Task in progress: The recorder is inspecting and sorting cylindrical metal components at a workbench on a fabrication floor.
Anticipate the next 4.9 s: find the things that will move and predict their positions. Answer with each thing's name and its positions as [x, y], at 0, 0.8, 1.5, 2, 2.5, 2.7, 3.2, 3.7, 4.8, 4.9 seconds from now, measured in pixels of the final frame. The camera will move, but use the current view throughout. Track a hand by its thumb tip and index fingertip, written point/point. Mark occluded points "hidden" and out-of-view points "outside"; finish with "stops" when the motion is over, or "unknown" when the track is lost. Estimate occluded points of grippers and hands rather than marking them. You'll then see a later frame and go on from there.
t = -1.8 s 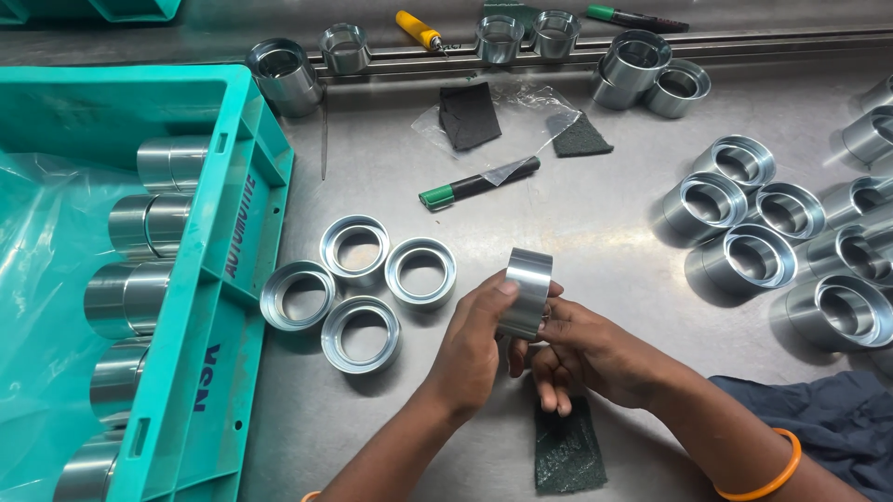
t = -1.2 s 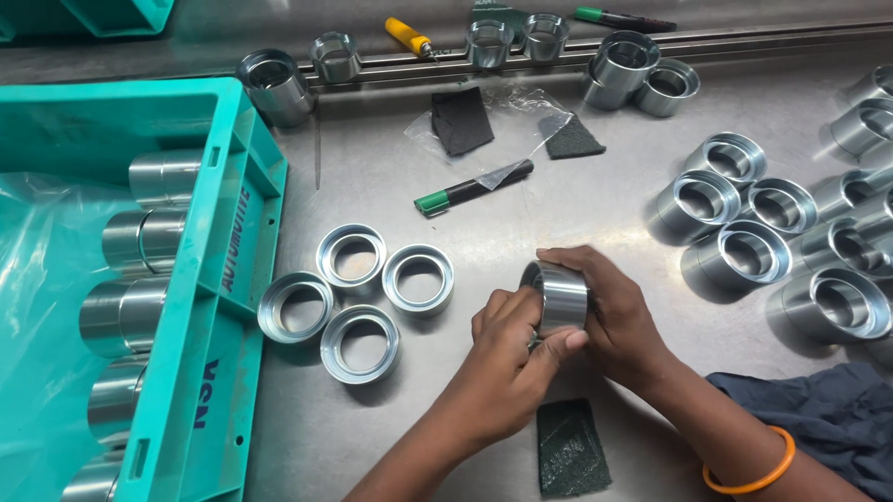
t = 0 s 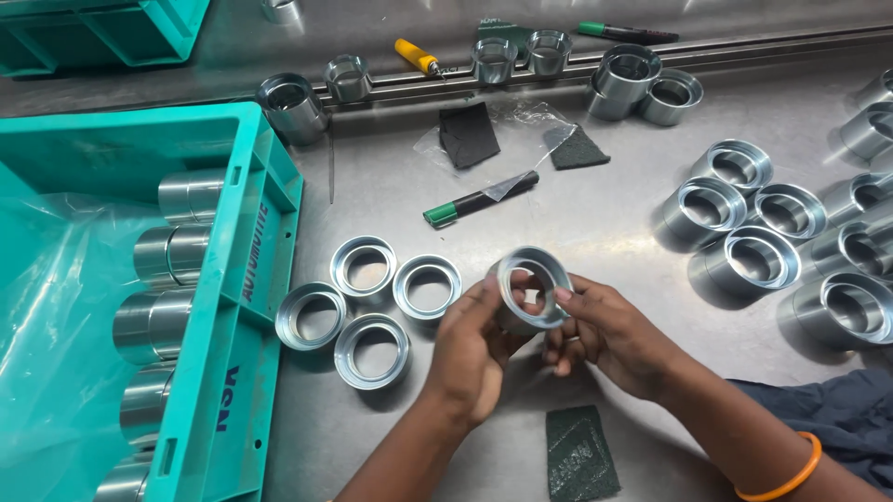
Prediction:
steel bearing ring: [533, 289] [514, 324] [474, 336] [446, 345] stops
steel bearing ring: [698, 213] [698, 213] [653, 223] [566, 313] [572, 310] [572, 309] [518, 285] [513, 319] [466, 278] [466, 278]
steel bearing ring: [744, 265] [744, 265] [744, 265] [744, 265] [744, 265] [744, 265] [744, 265] [744, 265] [559, 306] [564, 307]
left hand: [508, 285]/[538, 288] [447, 272]/[514, 260] [525, 362]/[530, 292] [571, 351]/[565, 321] [589, 364]/[574, 336] [586, 361]/[573, 334] [462, 277]/[513, 279] [430, 276]/[519, 267] [537, 299]/[535, 289] [557, 320]/[556, 312]
right hand: [562, 292]/[535, 287] [537, 364]/[516, 304] [628, 241]/[634, 194] [563, 301]/[541, 274] [557, 310]/[537, 271] [559, 314]/[534, 279] [553, 297]/[534, 279] [541, 371]/[518, 302] [586, 293]/[559, 251] [572, 294]/[548, 256]

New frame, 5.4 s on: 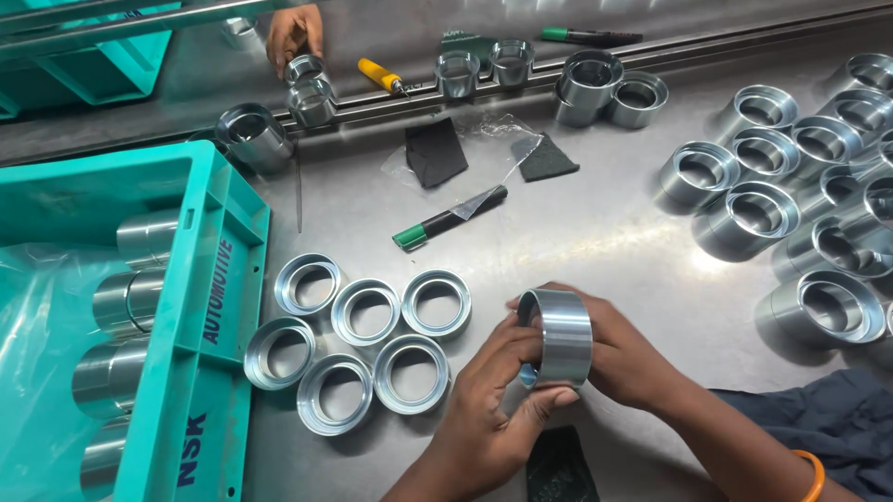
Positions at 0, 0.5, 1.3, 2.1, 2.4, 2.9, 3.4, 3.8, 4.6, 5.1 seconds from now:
steel bearing ring: [557, 336] [521, 325] [491, 353] [422, 340] [415, 347] stops
steel bearing ring: [746, 219] [746, 219] [746, 219] [663, 226] [550, 360] [558, 358] [545, 362] [497, 331] [504, 424] [421, 446]
steel bearing ring: [696, 176] [696, 176] [696, 176] [696, 176] [696, 176] [696, 176] [696, 176] [696, 176] [696, 176] [694, 207]
left hand: [570, 392]/[559, 353] [540, 360]/[539, 338] [418, 306]/[498, 290] [494, 350]/[484, 302] [515, 349]/[512, 326] [576, 411]/[561, 368] [564, 394]/[557, 371] [438, 310]/[491, 308] [502, 385]/[446, 270] [511, 420]/[528, 388]
right hand: [546, 332]/[517, 301] [540, 325]/[519, 287] [526, 401]/[502, 338] [637, 235]/[658, 196] [552, 321]/[540, 277] [544, 344]/[519, 305] [543, 343]/[523, 302] [531, 348]/[518, 304] [560, 333]/[525, 316] [649, 226]/[666, 180]

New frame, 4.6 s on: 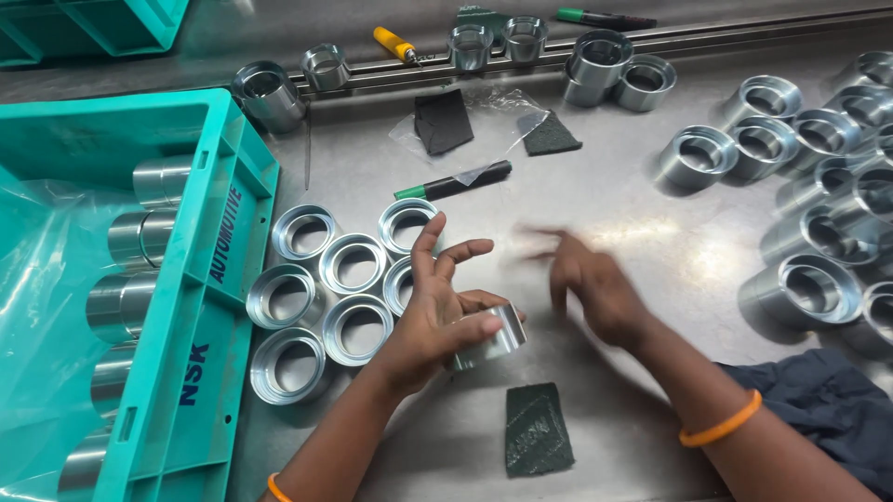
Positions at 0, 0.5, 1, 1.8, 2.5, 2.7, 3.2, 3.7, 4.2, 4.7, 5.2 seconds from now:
steel bearing ring: [486, 336] [411, 359] [359, 408] stops
steel bearing ring: [695, 159] [687, 187] [504, 319] [525, 292] [461, 295] [463, 303] [505, 340] [447, 337] [404, 336] [405, 350] [405, 350]
steel bearing ring: [802, 294] [802, 294] [802, 294] [802, 294] [802, 294] [802, 294] [722, 268] [653, 246] [561, 244] [526, 316] [527, 305]
left hand: [487, 315]/[444, 220] [494, 367]/[512, 339] [512, 305]/[521, 292] [545, 349]/[536, 324] [409, 262]/[471, 259] [398, 262]/[476, 252] [536, 362]/[475, 238] [500, 338]/[494, 318] [490, 303]/[472, 277] [537, 347]/[534, 319] [541, 358]/[537, 324]
right hand: [546, 283]/[515, 273] [641, 203]/[660, 158] [543, 284]/[522, 248] [520, 299]/[502, 263] [499, 336]/[493, 293] [501, 338]/[491, 299] [646, 223]/[651, 239] [639, 247]/[663, 215] [574, 254]/[556, 211] [521, 295]/[510, 255] [523, 305]/[508, 284]

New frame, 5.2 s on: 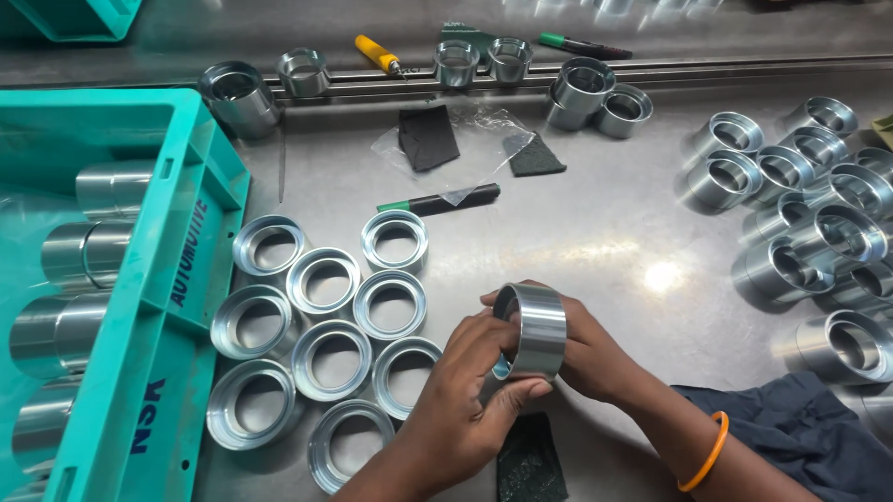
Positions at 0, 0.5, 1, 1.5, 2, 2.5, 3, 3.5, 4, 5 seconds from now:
steel bearing ring: [530, 330] [505, 326] [455, 331] [472, 352] [487, 350] [499, 362] [489, 359] [513, 392] [468, 327] [479, 359]
steel bearing ring: [840, 236] [840, 236] [840, 236] [840, 236] [840, 236] [840, 236] [840, 236] [792, 221] [630, 229] [538, 329]
left hand: [547, 386]/[538, 349] [515, 354]/[517, 340] [396, 287]/[464, 284] [397, 291]/[482, 284] [415, 296]/[479, 287] [442, 298]/[483, 288] [437, 296]/[481, 288] [556, 405]/[543, 331] [500, 338]/[492, 301] [547, 373]/[537, 337]
right hand: [520, 328]/[502, 305] [513, 326]/[497, 288] [489, 368]/[480, 314] [504, 415]/[457, 338] [534, 287]/[508, 291] [480, 325]/[491, 317] [499, 292]/[491, 307] [706, 229]/[789, 192] [654, 242]/[652, 203] [527, 322]/[512, 280]

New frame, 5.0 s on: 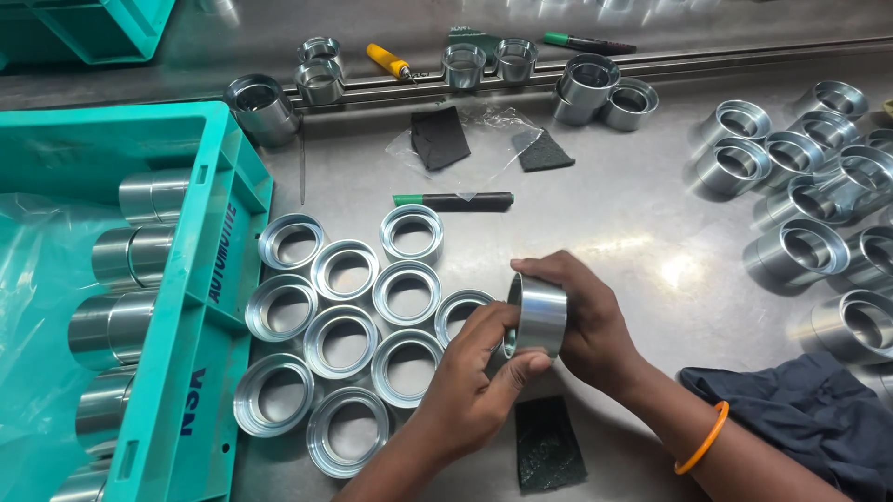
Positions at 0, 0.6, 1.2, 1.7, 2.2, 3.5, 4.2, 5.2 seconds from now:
steel bearing ring: [537, 315] [521, 317] [466, 288] [461, 283] [474, 300] [491, 284] [497, 296] [433, 279]
left hand: [546, 357]/[537, 323] [548, 371]/[523, 315] [500, 327]/[485, 307] [491, 311]/[473, 296] [510, 332]/[488, 304] [495, 321]/[499, 292] [511, 331]/[509, 309] [373, 283]/[427, 258]
right hand: [529, 310]/[513, 269] [533, 334]/[517, 353] [496, 196]/[481, 175] [509, 178]/[474, 166] [505, 316]/[466, 283] [488, 284]/[469, 251] [481, 296]/[467, 256] [465, 310]/[452, 255]

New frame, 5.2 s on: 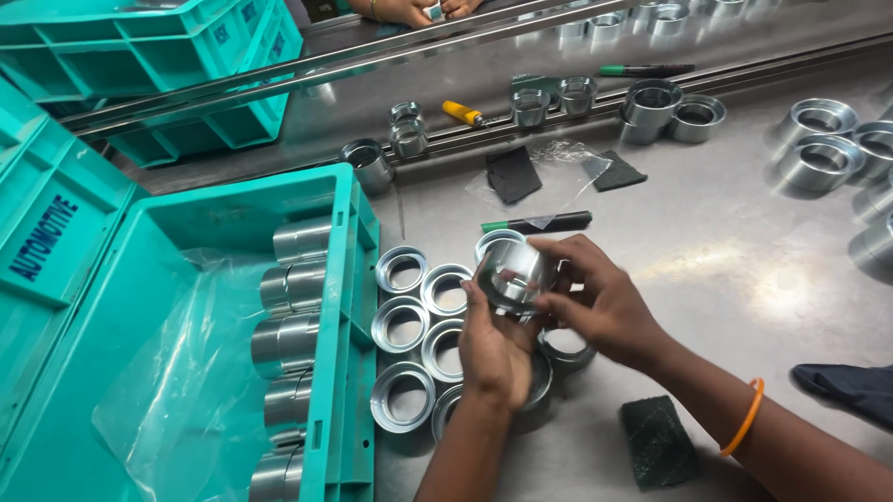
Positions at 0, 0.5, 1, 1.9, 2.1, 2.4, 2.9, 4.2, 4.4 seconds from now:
steel bearing ring: hidden hidden hidden hidden hidden [513, 314] [536, 266] hidden hidden
steel bearing ring: [448, 411] [448, 411] [448, 411] [448, 411] [448, 411] [448, 411] [448, 411] [448, 411] [469, 408]
steel bearing ring: [532, 378] [532, 378] [532, 378] [547, 417] [551, 429] [243, 377] [298, 358] hidden hidden
steel bearing ring: [567, 343] [567, 343] [573, 339] [507, 302] [513, 286] [513, 287] [518, 283] hidden hidden
steel bearing ring: [513, 276] [518, 308] [530, 333] [537, 367] [511, 389] [197, 381] hidden hidden hidden
left hand: [462, 284]/[504, 262] [452, 287]/[508, 256] [554, 339]/[487, 251] [565, 385]/[528, 320] [551, 397]/[473, 330] [269, 384]/[178, 332] [297, 325]/[278, 329] [298, 359]/[261, 342] [485, 440]/[454, 405]
right hand: [543, 301]/[527, 257] [548, 341]/[524, 290] [579, 353]/[583, 334] [544, 332]/[522, 311] [541, 340]/[514, 310] [514, 346]/[526, 319] [529, 308]/[534, 289] [474, 356]/[443, 340] [500, 361]/[464, 355]

